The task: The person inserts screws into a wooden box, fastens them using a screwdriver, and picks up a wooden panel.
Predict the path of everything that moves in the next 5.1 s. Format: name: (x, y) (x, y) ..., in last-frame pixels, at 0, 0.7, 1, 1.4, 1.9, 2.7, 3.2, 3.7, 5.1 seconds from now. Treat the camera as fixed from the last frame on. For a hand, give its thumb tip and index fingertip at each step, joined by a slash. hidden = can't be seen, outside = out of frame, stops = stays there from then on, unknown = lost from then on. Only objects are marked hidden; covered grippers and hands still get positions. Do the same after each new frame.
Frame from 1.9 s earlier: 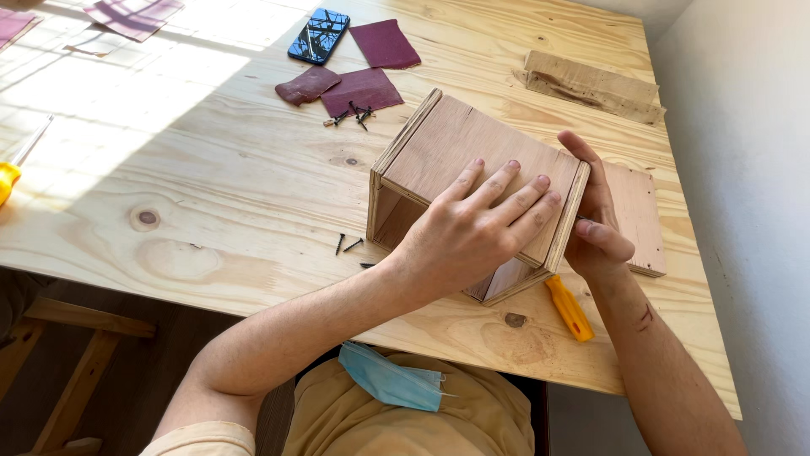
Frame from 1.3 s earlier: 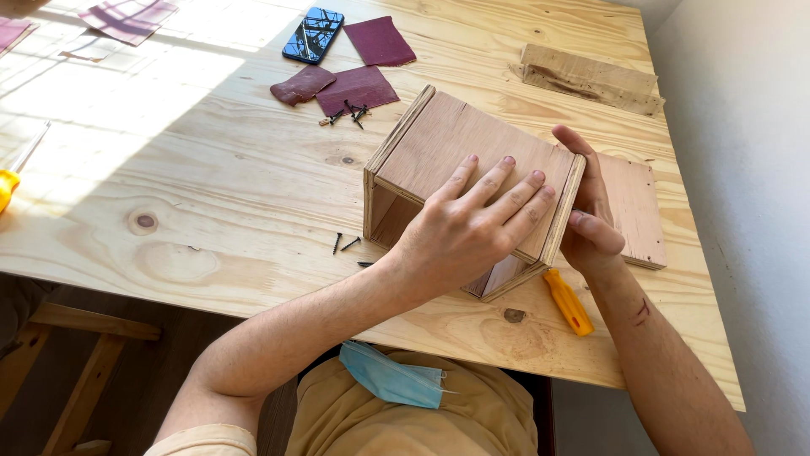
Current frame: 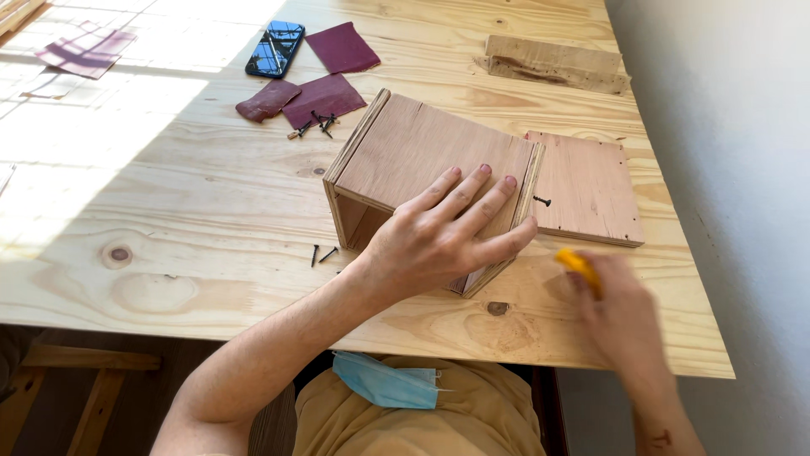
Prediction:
open plywood box: (430, 187) (426, 187) (424, 187) (407, 172) (399, 164) (388, 133) (375, 131) stops
yellow-handled screwdriver: (572, 261) (656, 253) (651, 252) (627, 240) (619, 229) (596, 142) (581, 158) (585, 149) (589, 142)
black screw: (543, 200) (543, 200) (537, 200) (510, 187) (507, 176) (484, 131) (469, 123) (478, 126) (482, 119)
left hand: (504, 221)/(532, 220) (514, 236)/(535, 216) (500, 225)/(528, 214) (450, 191)/(496, 196) (458, 183)/(492, 186) (445, 150)/(475, 140) (416, 154)/(451, 127) (438, 159)/(454, 130) (457, 180)/(472, 148)
right hand: (575, 276)/(575, 257) (661, 261)/(669, 240) (659, 260)/(672, 241) (646, 253)/(685, 247) (636, 249)/(664, 219) (586, 149)/(607, 130) (592, 180)/(613, 144) (609, 160)/(621, 137) (622, 153)/(627, 116)

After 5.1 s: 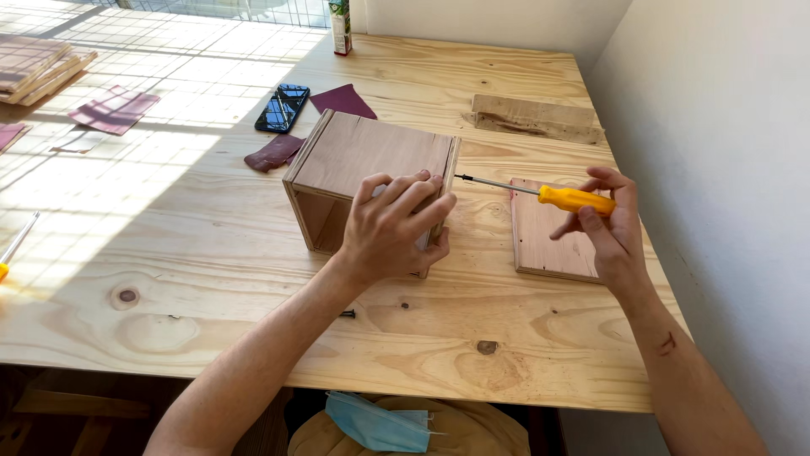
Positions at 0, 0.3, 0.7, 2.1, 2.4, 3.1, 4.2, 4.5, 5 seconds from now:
yellow-handled screwdriver: (554, 196) (551, 200) (549, 202) (543, 209) (549, 204) (547, 203) (544, 206) (553, 199) (553, 202)
left hand: (442, 228)/(454, 200) (432, 228)/(445, 199) (430, 228)/(442, 201) (430, 217)/(440, 203) (439, 214)/(437, 199) (431, 159)/(371, 118) stops
right hand: (591, 204)/(593, 172) (581, 213)/(593, 180) (588, 209)/(592, 188) (562, 203)/(555, 223) (568, 216)/(585, 206) (572, 212)/(566, 203) (563, 200)/(575, 222) (574, 210)/(583, 192) (572, 215)/(582, 198)

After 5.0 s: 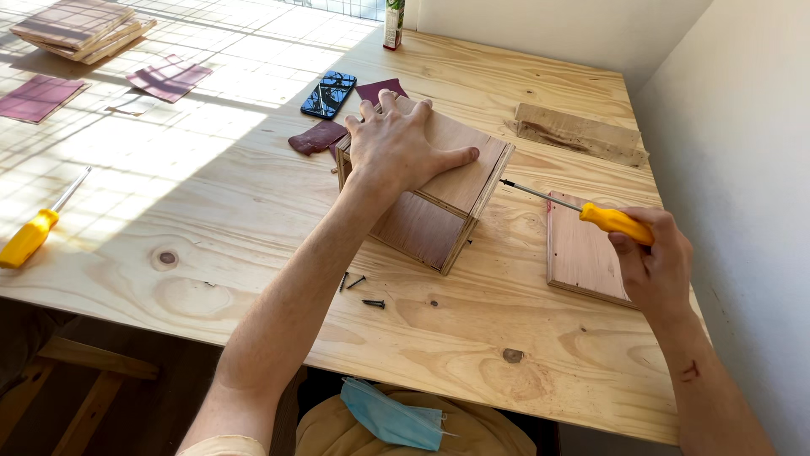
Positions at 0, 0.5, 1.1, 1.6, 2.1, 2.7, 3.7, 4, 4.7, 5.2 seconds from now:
right hand: (615, 229)/(627, 213) (621, 231)/(636, 219) (619, 224)/(601, 233) (632, 218)/(619, 218) (627, 219)/(615, 237) (630, 229)/(632, 214) (629, 225)/(626, 216) (621, 224)/(608, 221) (613, 238)/(626, 228) (605, 232)/(622, 224)

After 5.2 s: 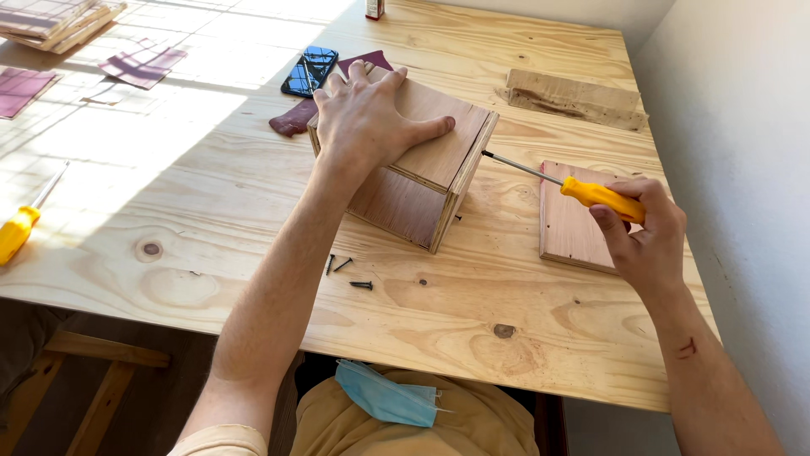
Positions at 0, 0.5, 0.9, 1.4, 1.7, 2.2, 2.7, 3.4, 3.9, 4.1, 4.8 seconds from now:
yellow-handled screwdriver: (577, 190) (581, 180) (577, 186) (579, 187) (571, 195) (573, 198) (565, 204) (569, 209) (570, 208) (562, 206) (588, 202)
left hand: (455, 122)/(402, 77) (455, 124)/(399, 77) (454, 126)/(400, 79) (455, 127)/(401, 77) (453, 129)/(397, 74) (448, 132)/(397, 72) (448, 135)/(395, 71) (451, 133)/(399, 68) (452, 135)/(398, 69) (453, 139)/(398, 72) (453, 125)/(410, 81)
right hand: (594, 202)/(612, 193) (605, 195)/(619, 179) (605, 197)/(608, 187) (604, 204)/(614, 194) (598, 199)/(583, 210) (603, 190)/(591, 208) (585, 196)/(556, 221) (569, 225)/(574, 207) (569, 224)/(578, 206) (576, 200)/(557, 217) (607, 194)/(593, 202)

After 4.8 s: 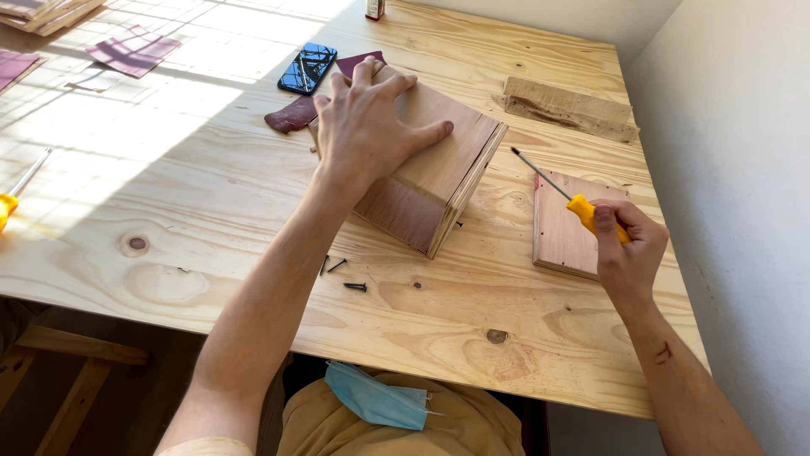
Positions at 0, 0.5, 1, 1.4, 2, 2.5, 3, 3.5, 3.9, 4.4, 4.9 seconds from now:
yellow-handled screwdriver: (583, 209) (572, 213) (497, 272) (510, 286) (510, 286) (510, 286) (510, 286) (510, 286) (510, 286) (510, 286) (511, 271)
black screw: (323, 265) (323, 265) (360, 253) (396, 242) (467, 221) (469, 201) (466, 199) stops
left hand: (453, 128)/(411, 82) (368, 121)/(361, 96) (328, 247)/(313, 235) (328, 262)/(324, 270) (468, 228)/(459, 188) (449, 192)/(461, 158) (449, 195)/(466, 167) (448, 194)/(464, 169) (448, 193)/(462, 169) (462, 217)/(465, 170) (459, 216)/(459, 169)
right hand: (600, 202)/(586, 209) (586, 213)/(587, 213) (492, 275)/(510, 262) (403, 298)/(410, 288) (467, 231)/(473, 226) (475, 205)/(475, 204) (472, 201)/(472, 204) (468, 203)/(474, 228) (471, 210)/(473, 208) (472, 198)/(471, 228) (515, 289)/(517, 260)

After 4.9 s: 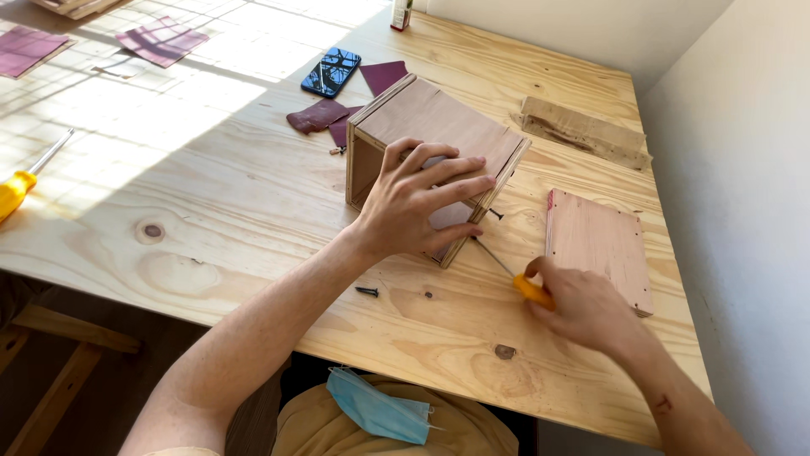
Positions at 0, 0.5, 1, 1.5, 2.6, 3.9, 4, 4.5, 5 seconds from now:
open plywood box: (433, 165) (430, 160) (430, 159) (429, 159) (427, 158) (421, 151) stops
yellow-handled screwdriver: (528, 288) (603, 247) (604, 246) (601, 241) (600, 244) (586, 241) stops
black screw: (495, 213) (495, 213) (502, 205) (500, 203) (502, 200) (499, 193) stops
left hand: (488, 229)/(492, 183) (493, 215)/(493, 173) (493, 213)/(493, 173) (492, 214)/(493, 174) (493, 212)/(492, 171) (482, 207)/(489, 164) stops
right hand: (530, 306)/(533, 277) (612, 255)/(618, 242) (612, 252)/(617, 241) (623, 253)/(626, 241) (613, 260)/(651, 238) (635, 262)/(635, 240) (609, 260)/(628, 235) (628, 260)/(640, 230) (624, 260)/(634, 231)

